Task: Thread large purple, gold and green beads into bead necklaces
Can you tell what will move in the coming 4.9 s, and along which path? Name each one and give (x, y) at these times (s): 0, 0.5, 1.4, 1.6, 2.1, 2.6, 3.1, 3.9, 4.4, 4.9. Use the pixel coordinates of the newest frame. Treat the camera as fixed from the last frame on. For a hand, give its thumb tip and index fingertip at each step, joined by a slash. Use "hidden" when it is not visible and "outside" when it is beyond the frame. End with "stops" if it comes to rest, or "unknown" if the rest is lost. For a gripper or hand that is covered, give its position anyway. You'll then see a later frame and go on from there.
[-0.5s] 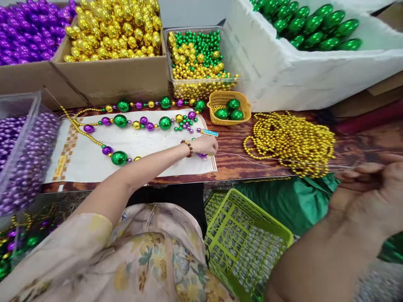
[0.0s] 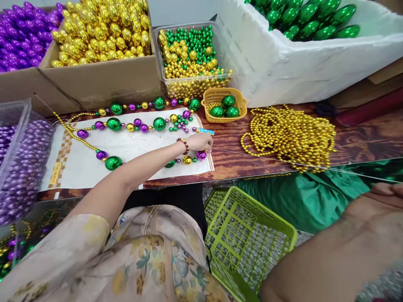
long beading needle: hidden hidden (225, 156) (226, 140) (242, 131) (230, 160) (216, 148) (212, 144) (218, 148) (226, 136)
large green oval bead: (232, 112) (232, 112) (232, 112) (232, 112) (232, 112) (237, 99) (206, 109) (207, 112) (221, 129) (227, 149)
large green oval bead: (217, 112) (217, 112) (225, 107) (227, 113) (222, 108) (218, 104) (215, 100) stops
left hand: (210, 150)/(208, 151) (221, 122)/(218, 125) (227, 115)/(230, 90) (217, 114)/(218, 107) (226, 104)/(229, 103) (241, 108)/(241, 98) (203, 98)/(211, 104) (203, 101)/(210, 106) (222, 123)/(225, 116) (231, 147)/(232, 136)

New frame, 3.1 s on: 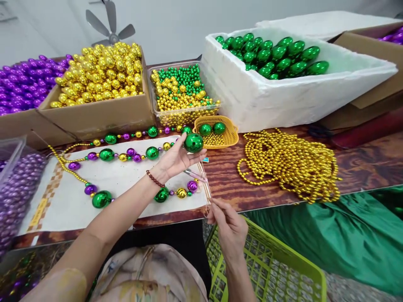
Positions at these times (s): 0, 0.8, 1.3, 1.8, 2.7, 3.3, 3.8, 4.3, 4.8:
long beading needle: (207, 183) (202, 178) (208, 183) (217, 169) (224, 165) (225, 164) (274, 116) (261, 65) (232, 146)
large green oval bead: (194, 143) (195, 146) (207, 167) (218, 184) (224, 179) (224, 179) (265, 149) (249, 119) (232, 166)
left hand: (189, 133)/(198, 138) (189, 137)/(196, 140) (205, 164)/(210, 154) (219, 187)/(221, 171) (206, 142)/(210, 143) (206, 142)/(209, 143) (196, 145)/(197, 149) (179, 167)/(182, 168) (180, 167)/(183, 167)
right hand: (213, 205)/(208, 201) (208, 204)/(202, 200) (210, 195)/(204, 192) (214, 197)/(214, 201) (223, 188)/(221, 193) (222, 189)/(222, 194) (253, 165)/(255, 168) (236, 142)/(239, 143) (227, 178)/(228, 181)

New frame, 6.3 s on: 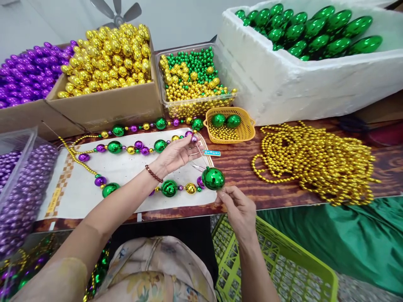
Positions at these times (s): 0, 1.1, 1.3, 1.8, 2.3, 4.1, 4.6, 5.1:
long beading needle: (208, 164) (210, 149) (217, 149) (259, 137) (286, 128) hidden hidden hidden
large green oval bead: (213, 179) (214, 164) (217, 160) (226, 157) (217, 154) (204, 180) stops
small purple bead: (195, 138) (212, 150) (219, 147) hidden hidden hidden hidden (190, 175)
left hand: (190, 135)/(198, 140) (214, 143)/(217, 147) (220, 140)/(223, 145) (247, 143)/(245, 152) (244, 147)/(239, 153) (190, 175)/(190, 177) (190, 175)/(193, 179) (190, 172)/(190, 173)
right hand: (219, 190)/(218, 198) (216, 177)/(215, 182) (215, 174)/(214, 178) (252, 144)/(251, 143) (262, 131)/(261, 135) (240, 106)/(227, 101) (245, 69)/(247, 61) (290, 48)/(294, 31)

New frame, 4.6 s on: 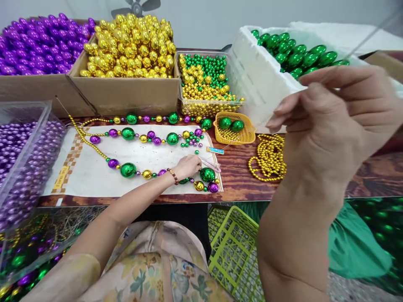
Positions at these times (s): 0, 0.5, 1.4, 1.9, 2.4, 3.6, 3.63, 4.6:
long beading needle: (365, 40) (371, 57) (281, 94) (197, 142) (187, 149) (181, 150) (180, 149) (179, 142)
gold oval bead: hidden hidden hidden (181, 120) (173, 121) (175, 123) (175, 123) (178, 133)
left hand: (199, 167)/(200, 171) (200, 164)/(199, 165) (151, 63)/(146, 55) (181, 118)/(181, 110) (172, 116)/(174, 117) (173, 121)/(174, 116) (173, 122)/(175, 116) (180, 134)/(180, 129)
right hand: (302, 85)/(310, 80) (330, 77)/(337, 68) (250, 133)/(246, 133) (199, 155)/(194, 155) (194, 165)/(188, 165) (184, 159)/(178, 161) (185, 159)/(178, 161) (184, 156)/(177, 151)

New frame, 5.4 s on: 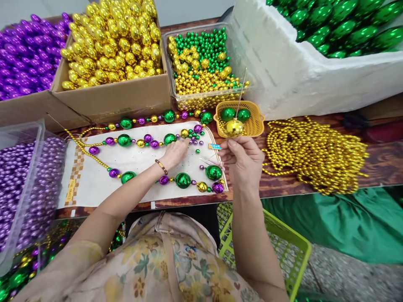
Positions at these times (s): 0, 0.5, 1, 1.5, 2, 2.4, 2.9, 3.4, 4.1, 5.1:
long beading needle: (240, 99) (224, 108) (184, 145) (180, 149) (179, 146) (193, 136) (194, 133) (189, 140) (170, 147) (170, 144)
gold oval bead: (234, 128) (223, 134) (192, 156) (188, 161) (186, 154) (196, 149) (196, 147) (192, 153) (182, 162) (180, 159)
small green bead: hidden hidden (167, 129) (161, 129) (163, 139) (194, 140) (195, 139) (190, 145) (175, 153) (174, 151)
purple oval bead: hidden hidden hidden hidden hidden hidden hidden (98, 144) (152, 125) (154, 124)
left hand: (185, 148)/(189, 145) (189, 148)/(189, 145) (166, 129)/(170, 126) (160, 125)/(165, 128) (157, 129)/(170, 137) (25, 81)/(32, 82) (93, 119)/(94, 123) (104, 143)/(103, 137) (149, 121)/(150, 122) (152, 122)/(152, 120)
right hand: (228, 140)/(230, 143) (221, 145)/(223, 147) (196, 165)/(195, 165) (193, 168)/(191, 171) (187, 162)/(188, 165) (194, 158)/(199, 158) (192, 155)/(198, 156) (191, 161)/(193, 161) (186, 168)/(185, 171) (183, 167)/(183, 169)

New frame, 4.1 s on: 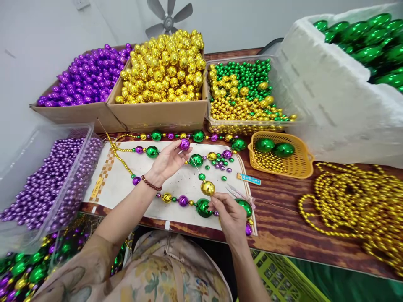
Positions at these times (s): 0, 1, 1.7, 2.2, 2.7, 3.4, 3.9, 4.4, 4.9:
long beading needle: (198, 169) (197, 166) (204, 167) (232, 169) (238, 166) (212, 166) (210, 168) (206, 168) (213, 168)
gold oval bead: (208, 188) (206, 185) (206, 176) (235, 182) (239, 182) (222, 183) (221, 185) (213, 182) (210, 179)
small green bead: (201, 177) (201, 174) (203, 165) (232, 175) (238, 175) (216, 172) (213, 175) (207, 171) hidden
purple oval bead: (184, 144) (188, 145) (201, 154) (230, 166) (238, 165) (210, 163) (208, 165) (203, 163) (214, 162)
left hand: (182, 140)/(183, 141) (187, 143)/(186, 141) (203, 157)/(203, 147) (242, 117)/(244, 116) (234, 104)/(236, 107) (197, 143)/(201, 143) (195, 144)/(197, 145) (197, 145)/(205, 149) (218, 146)/(224, 149)
right hand: (212, 197)/(209, 199) (209, 195)/(207, 196) (209, 187)/(208, 187) (237, 186)/(232, 189) (242, 188)/(236, 191) (227, 190)/(225, 195) (226, 193)/(224, 198) (217, 187)/(216, 192) (221, 181)/(220, 180)

